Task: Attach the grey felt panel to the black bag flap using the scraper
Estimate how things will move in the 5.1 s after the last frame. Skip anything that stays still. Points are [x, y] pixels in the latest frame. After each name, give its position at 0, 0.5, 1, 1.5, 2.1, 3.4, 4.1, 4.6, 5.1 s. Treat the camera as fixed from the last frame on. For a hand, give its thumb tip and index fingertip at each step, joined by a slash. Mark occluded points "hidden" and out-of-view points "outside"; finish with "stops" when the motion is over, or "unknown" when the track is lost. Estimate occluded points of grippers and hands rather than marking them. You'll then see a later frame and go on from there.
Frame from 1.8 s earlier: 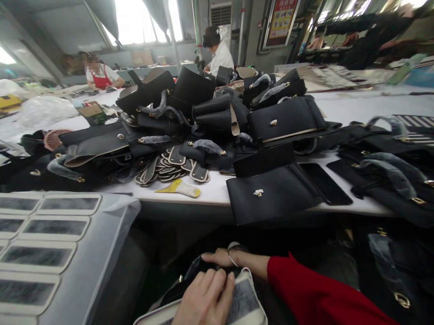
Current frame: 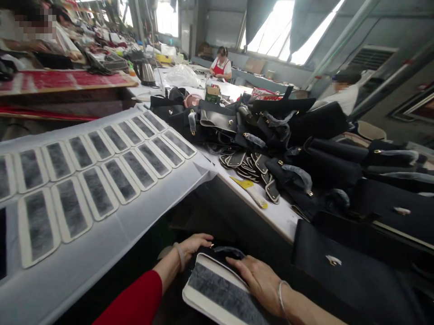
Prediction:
black handbag: [218, 282] [217, 281] [218, 298] [209, 288] [201, 288] [246, 323] [239, 291] [240, 284] [230, 290]
grey felt panel with cream border: [224, 294] [219, 291] [220, 299] [213, 290] [207, 289] [249, 313] [240, 299] [242, 296] [242, 300]
left hand: [213, 238]/[214, 240] [210, 230]/[210, 243] [214, 274]/[219, 271] [196, 238]/[202, 251] [203, 247]/[205, 252] [245, 294]/[252, 287] outside outside outside
right hand: [237, 265]/[225, 262] [232, 265]/[221, 258] [225, 262]/[212, 267] [213, 256]/[203, 253] [201, 256]/[191, 254] [285, 275]/[267, 259] unknown

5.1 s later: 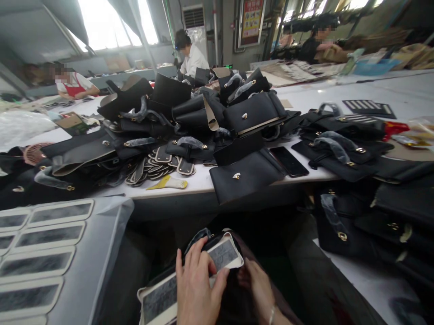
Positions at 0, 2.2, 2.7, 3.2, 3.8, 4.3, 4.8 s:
black handbag: [186, 280] [184, 287] [189, 280] [195, 273] [191, 261] [199, 266] [196, 253]
grey felt panel with cream border: [189, 280] [188, 281] [191, 278] [195, 274] [205, 270] [209, 271] [221, 261]
right hand: [244, 258]/[239, 269] outside unknown

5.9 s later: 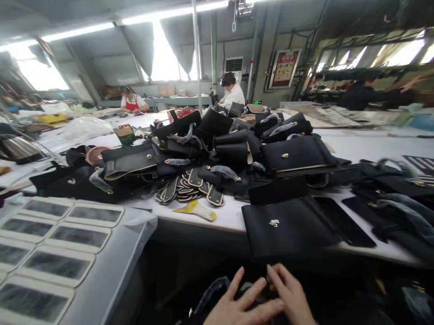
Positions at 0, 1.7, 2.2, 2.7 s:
black handbag: [214, 305] outside outside outside
yellow scraper: [195, 209] [282, 302] [274, 294] hidden
left hand: outside/[281, 313] outside outside outside

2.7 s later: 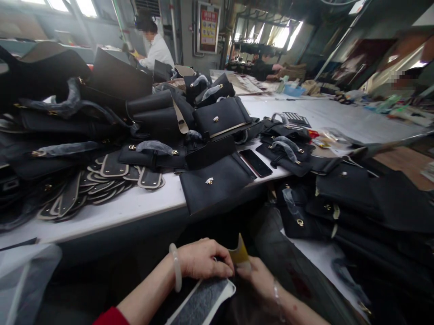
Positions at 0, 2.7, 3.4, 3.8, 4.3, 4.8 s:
black handbag: [207, 302] [206, 309] [204, 292] [205, 295] [199, 301] [200, 295]
grey felt panel with cream border: [202, 304] [201, 309] [208, 295] [208, 297] [203, 304] [209, 295]
yellow scraper: hidden [239, 260] hidden hidden [229, 254] [224, 245]
left hand: [230, 276]/[233, 277] [210, 260]/[218, 255] [213, 257]/[221, 272] [211, 258]/[214, 278] [206, 262]/[202, 240] [208, 260]/[214, 251]

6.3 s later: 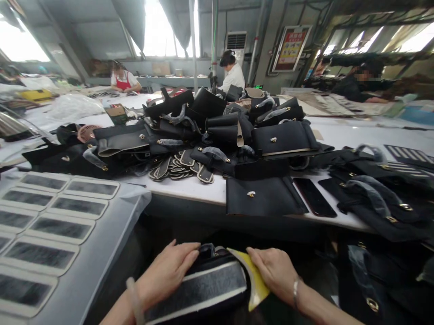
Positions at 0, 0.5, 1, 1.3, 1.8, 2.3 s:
black handbag: [197, 291] [182, 309] [169, 307] [174, 294] [163, 297] [165, 304]
grey felt panel with cream border: [195, 292] [185, 297] [170, 302] [173, 298] [160, 303] [164, 305]
yellow scraper: [256, 277] [229, 261] [169, 270] [154, 275] [155, 276] [165, 275]
left hand: [197, 252]/[203, 249] [134, 301]/[151, 284] [132, 299]/[153, 281] [133, 301]/[132, 286] [131, 304]/[138, 290] [143, 305]/[148, 284]
right hand: [248, 248]/[255, 270] [220, 248]/[222, 252] [152, 258]/[170, 261] [131, 271]/[153, 266] [131, 281]/[153, 267] [143, 279]/[163, 269]

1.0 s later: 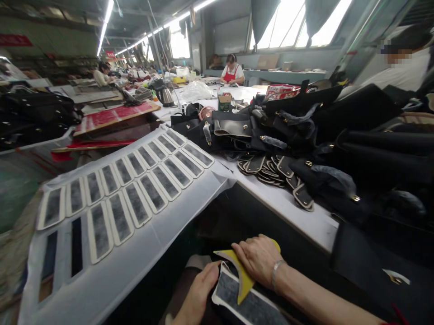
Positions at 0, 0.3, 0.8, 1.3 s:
black handbag: [244, 305] [245, 294] [240, 290] [240, 297]
grey felt panel with cream border: [245, 302] [243, 296] [236, 292] [239, 298]
yellow scraper: [244, 266] [232, 259] [232, 260] [242, 269]
left hand: [218, 265]/[228, 262] [213, 264]/[206, 246] [215, 267]/[215, 257] [220, 276]/[224, 260]
right hand: [234, 243]/[244, 258] [218, 240]/[229, 249] [215, 246]/[229, 249] [223, 254]/[237, 259]

